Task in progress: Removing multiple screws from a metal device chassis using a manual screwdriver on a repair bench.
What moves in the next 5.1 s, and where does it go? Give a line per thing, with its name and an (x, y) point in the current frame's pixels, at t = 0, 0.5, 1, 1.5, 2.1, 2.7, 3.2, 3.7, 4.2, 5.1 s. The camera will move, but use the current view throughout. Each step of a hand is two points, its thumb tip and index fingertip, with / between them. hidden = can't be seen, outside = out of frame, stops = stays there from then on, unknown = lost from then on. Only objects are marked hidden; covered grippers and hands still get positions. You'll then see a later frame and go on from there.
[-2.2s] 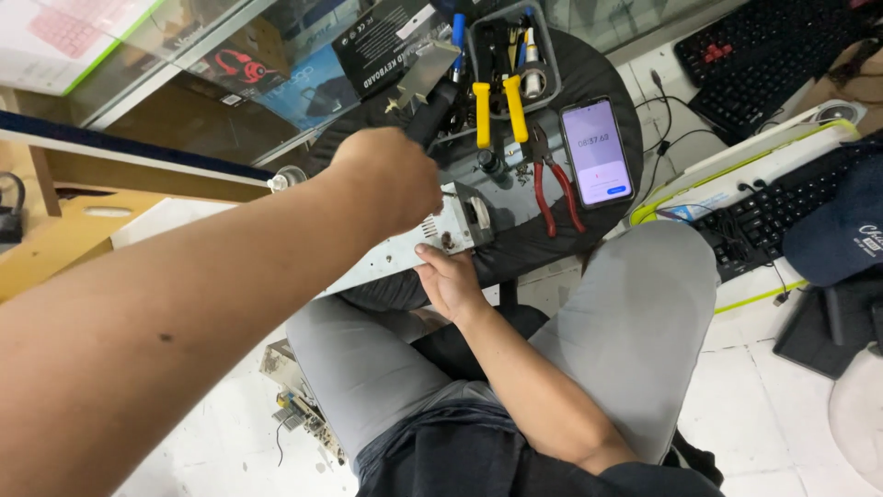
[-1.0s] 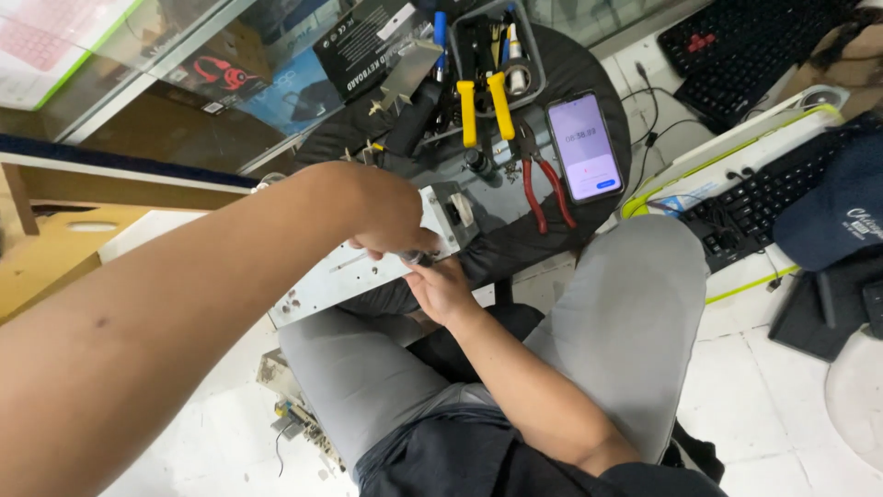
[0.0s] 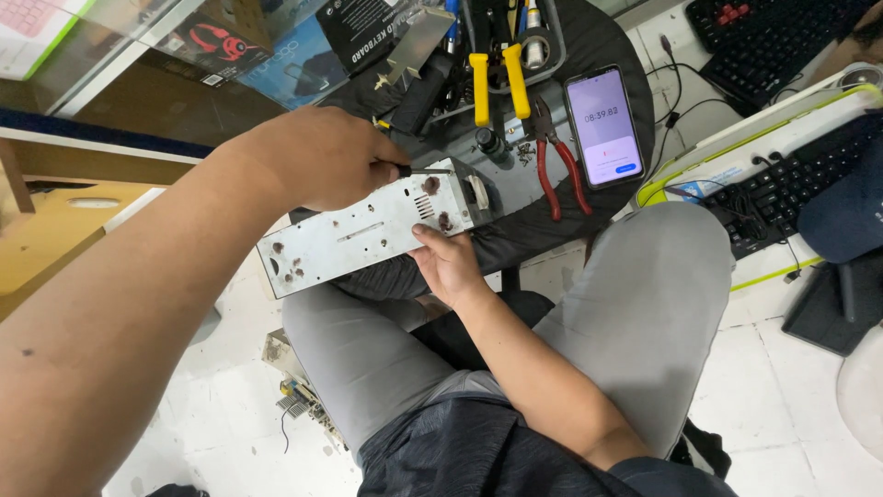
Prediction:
white metal chassis: (370, 228) (372, 241) (372, 230) (371, 230) (371, 228) (369, 228) (341, 233) stops
dark-handled screwdriver: (404, 171) (437, 174) (395, 169) (379, 176) (423, 174) (430, 93) (404, 106) (374, 120) (416, 123) (393, 75)
left hand: (392, 167)/(395, 164) (385, 172)/(390, 184) (410, 168)/(382, 186) (409, 176)/(398, 177) (397, 178)/(392, 173) (433, 98)/(391, 91) (309, 72)/(350, 85) (328, 83)/(341, 125) (377, 88)/(392, 125) (362, 40)/(386, 66)
right hand: (409, 226)/(418, 199) (415, 235)/(418, 197) (414, 231)/(415, 210) (411, 231)/(425, 197) (410, 231)/(419, 202) (414, 224)/(417, 215) (437, 177)/(427, 149) (424, 140)/(416, 125) (444, 155)/(438, 124) (441, 129)/(454, 135)

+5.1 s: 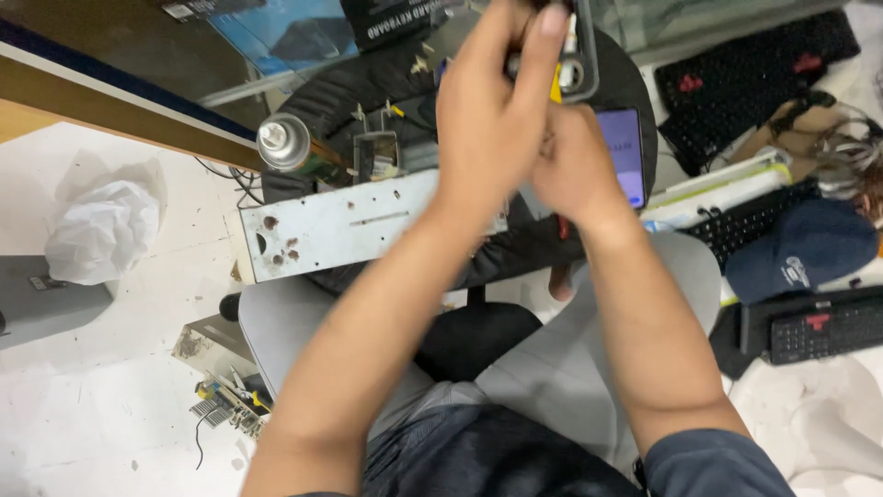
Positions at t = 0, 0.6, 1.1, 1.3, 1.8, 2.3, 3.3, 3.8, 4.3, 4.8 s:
dark-handled screwdriver: (516, 66) (521, 106) (545, 108) (540, 121) (529, 154) (519, 184) (516, 208) (515, 219) (520, 248) (548, 249)
left hand: (566, 23)/(552, 56) (578, 31)/(527, 96) (612, 59)/(556, 116) (600, 95)/(527, 110) (594, 144)/(558, 184) (577, 167)/(524, 203) (563, 159)/(570, 171) (565, 197)/(546, 235) (573, 229)/(512, 260) (606, 218)/(546, 253)
right hand: (518, 132)/(532, 142) (515, 144)/(521, 146) (518, 158)/(508, 156) (509, 161)/(496, 154) (522, 192)/(531, 197) (528, 211)/(528, 217) (521, 213)/(532, 210) (522, 227)/(534, 221) (541, 232)/(553, 226) (542, 221)/(551, 217)

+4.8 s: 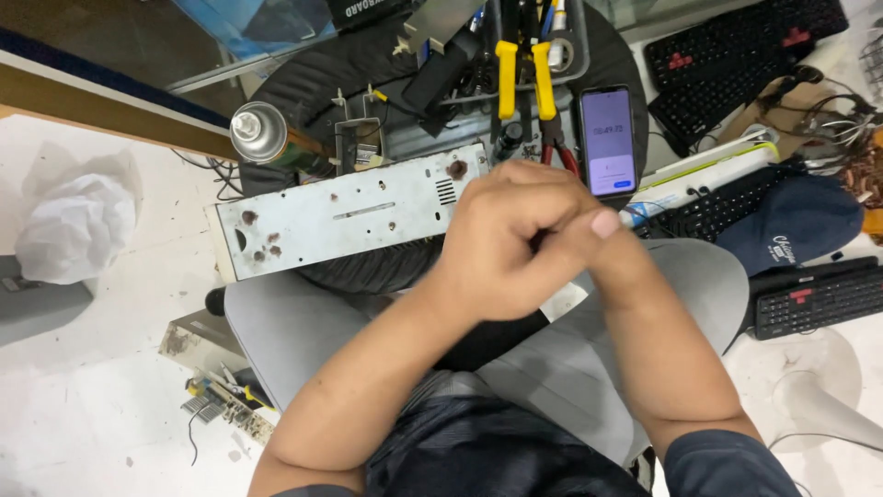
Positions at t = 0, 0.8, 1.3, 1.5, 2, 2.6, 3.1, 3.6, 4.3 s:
white metal chassis: (352, 214) (352, 214) (352, 214) (352, 214) (352, 214) (359, 214) (361, 214) (355, 217) (338, 233)
dark-handled screwdriver: (538, 242) (550, 195) (507, 241) (525, 221) (572, 167) (509, 175) (554, 195) (522, 204) (419, 305)
left hand: (601, 212)/(538, 251) (544, 221)/(560, 138) (556, 200)/(518, 257) (554, 188)/(521, 231) (400, 266)/(460, 202) (228, 263)/(210, 238) (179, 238)/(227, 234) (196, 196)/(230, 220) (364, 374)/(353, 289)
right hand: (531, 211)/(540, 206) (536, 214)/(555, 212) (500, 220)/(521, 224) (512, 202)/(539, 212) (560, 188)/(563, 158) (486, 191)/(495, 173) (530, 186)/(528, 187) (508, 190)/(507, 205) (428, 341)/(422, 319)

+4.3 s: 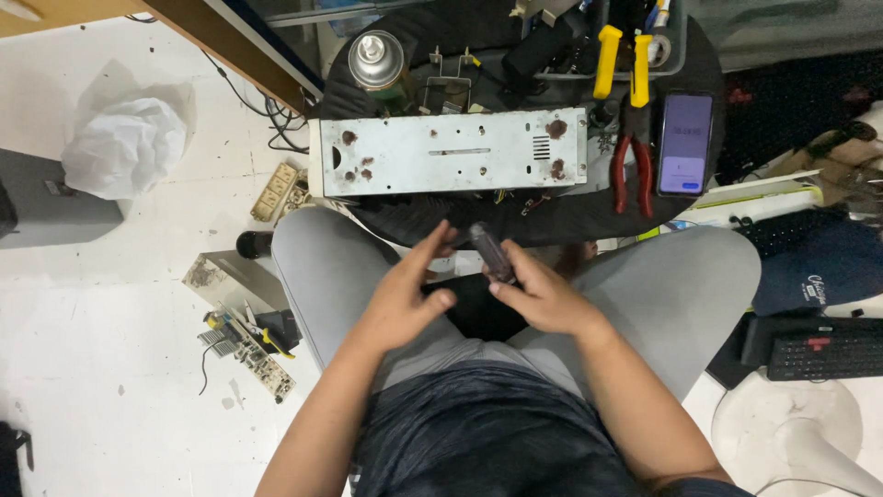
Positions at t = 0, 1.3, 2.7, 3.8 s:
white metal chassis: (450, 153) (459, 150) (558, 224) (544, 205)
dark-handled screwdriver: (488, 253) (351, 154) (431, 277) (447, 288)
left hand: (452, 288)/(441, 216) (432, 204)/(434, 106) (519, 288)/(477, 188) (534, 273)/(493, 187)
right hand: (491, 288)/(488, 267) (498, 173)/(485, 161) (574, 181)/(549, 164) (570, 184)/(528, 167)

